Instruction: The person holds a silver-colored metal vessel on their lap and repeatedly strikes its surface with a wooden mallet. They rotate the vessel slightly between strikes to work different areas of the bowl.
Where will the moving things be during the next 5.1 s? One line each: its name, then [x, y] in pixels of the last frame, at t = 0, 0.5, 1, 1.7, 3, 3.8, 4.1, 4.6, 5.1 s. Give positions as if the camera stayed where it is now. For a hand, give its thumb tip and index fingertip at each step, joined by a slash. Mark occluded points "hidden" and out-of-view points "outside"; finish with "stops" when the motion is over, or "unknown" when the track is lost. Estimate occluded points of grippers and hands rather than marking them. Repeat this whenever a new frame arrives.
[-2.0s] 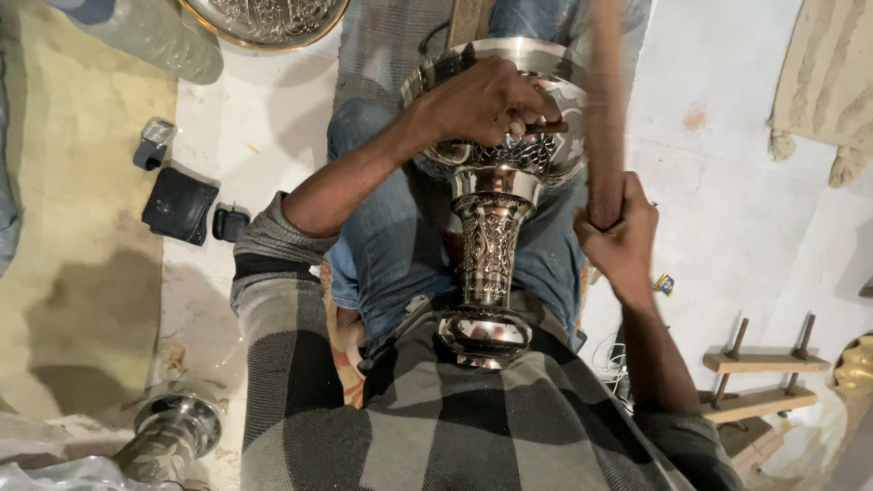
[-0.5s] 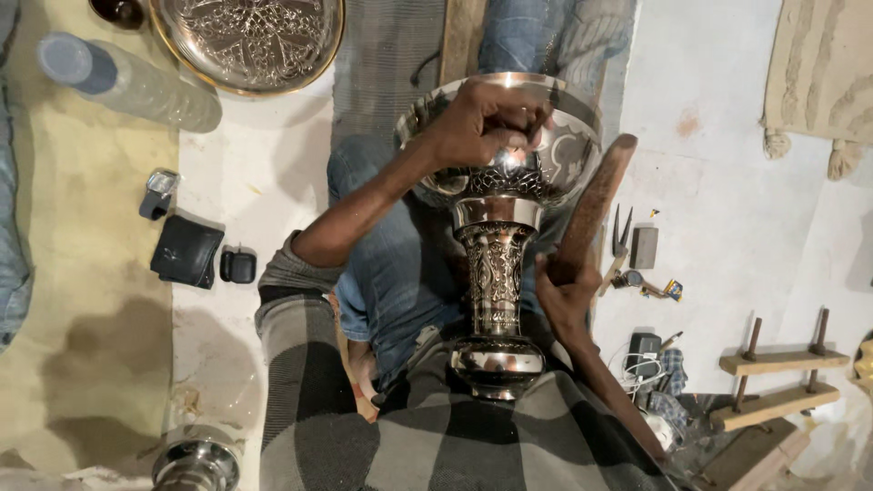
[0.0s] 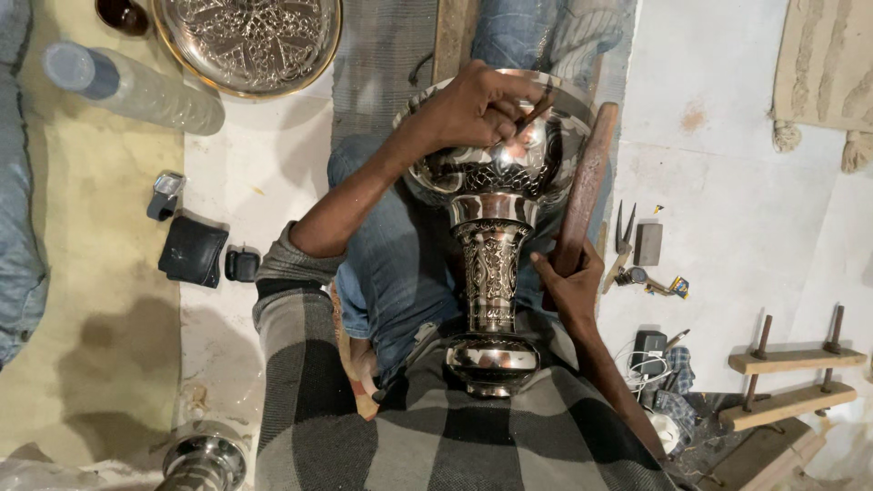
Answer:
wooden mallet stick: [582, 195] [612, 149] [645, 136] [553, 97] [508, 94] [535, 144] [590, 190] [574, 195] [625, 123]
small metal chisel: [532, 116] [531, 134] [531, 138] [508, 120] [488, 125] [487, 105] [487, 96] [515, 111] [530, 125]
left hand: [515, 123]/[552, 101] [508, 134]/[543, 125] [496, 138]/[534, 133] [494, 126]/[517, 114] [466, 130]/[496, 112] [468, 152]/[505, 133] [483, 106]/[490, 76] [490, 108]/[534, 89] [507, 125]/[544, 114]
right hand: [534, 256]/[552, 242] [573, 225]/[589, 210] [587, 217]/[606, 200] [610, 188]/[623, 158] [588, 163]/[595, 127] [573, 222]/[584, 193] [541, 243]/[558, 237] [533, 252]/[549, 242] [595, 207]/[612, 191]

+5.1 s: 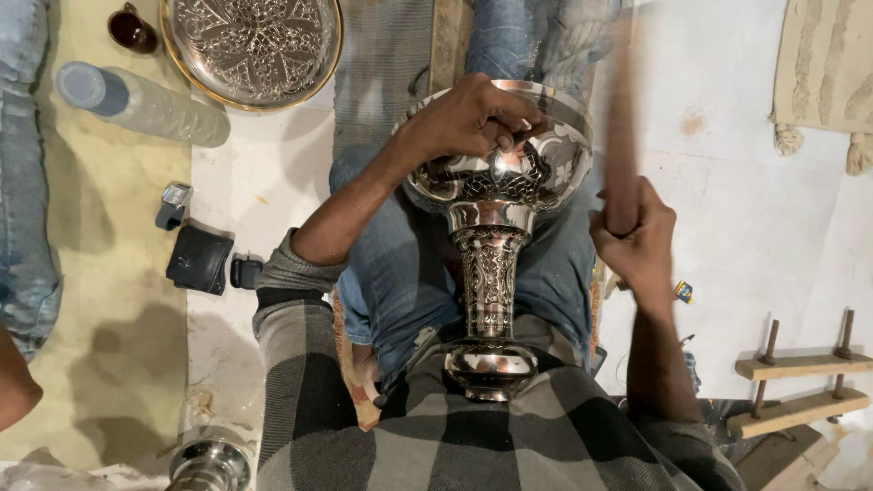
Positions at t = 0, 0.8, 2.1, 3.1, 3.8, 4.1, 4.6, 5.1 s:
wooden mallet stick: [622, 130] [573, 153] [599, 224] [540, 49] [456, 80] [480, 20] [619, 147] [590, 172]
small metal chisel: [528, 132] [529, 155] [533, 162] [483, 123] [459, 128] [482, 115] [506, 96] [520, 125]
left hand: [505, 132]/[541, 121] [520, 144]/[535, 147] [501, 153]/[550, 161] [479, 129]/[491, 104] [466, 133]/[462, 112] [470, 118]/[488, 99] [494, 117]/[519, 93] [499, 147]/[533, 108]
right hand: [595, 213]/[610, 196] [568, 226]/[585, 208] [557, 277]/[571, 264] [619, 125]/[621, 85] [558, 88]/[540, 62] [551, 89]/[558, 39] [565, 217]/[578, 207] [550, 237]/[566, 220]

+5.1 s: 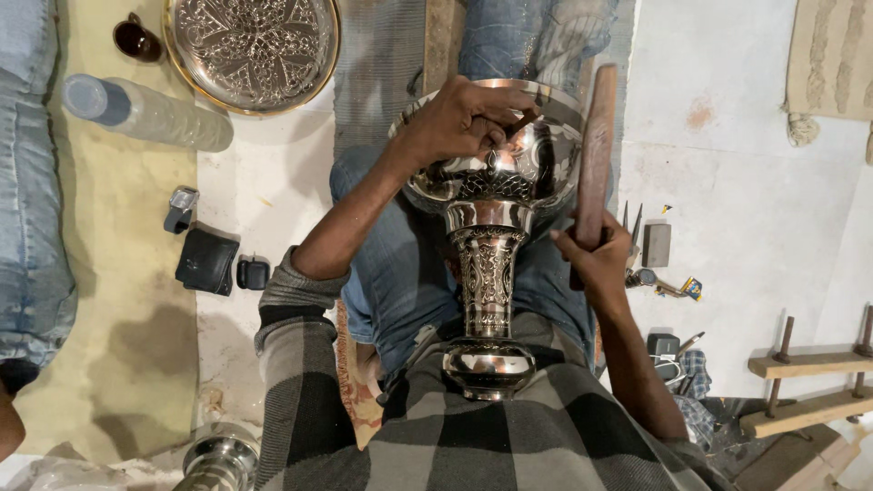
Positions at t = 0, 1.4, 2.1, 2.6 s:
wooden mallet stick: [593, 168] [602, 173] [583, 249] [586, 223]
small metal chisel: [520, 123] [534, 155] [528, 183] [546, 156]
left hand: [500, 145]/[532, 105] [521, 159]/[543, 149] [509, 157]/[537, 175] [518, 150]/[554, 147]
right hand: [553, 234]/[569, 217] [576, 236]/[594, 225] [567, 260]/[576, 268] [543, 267]/[558, 257]

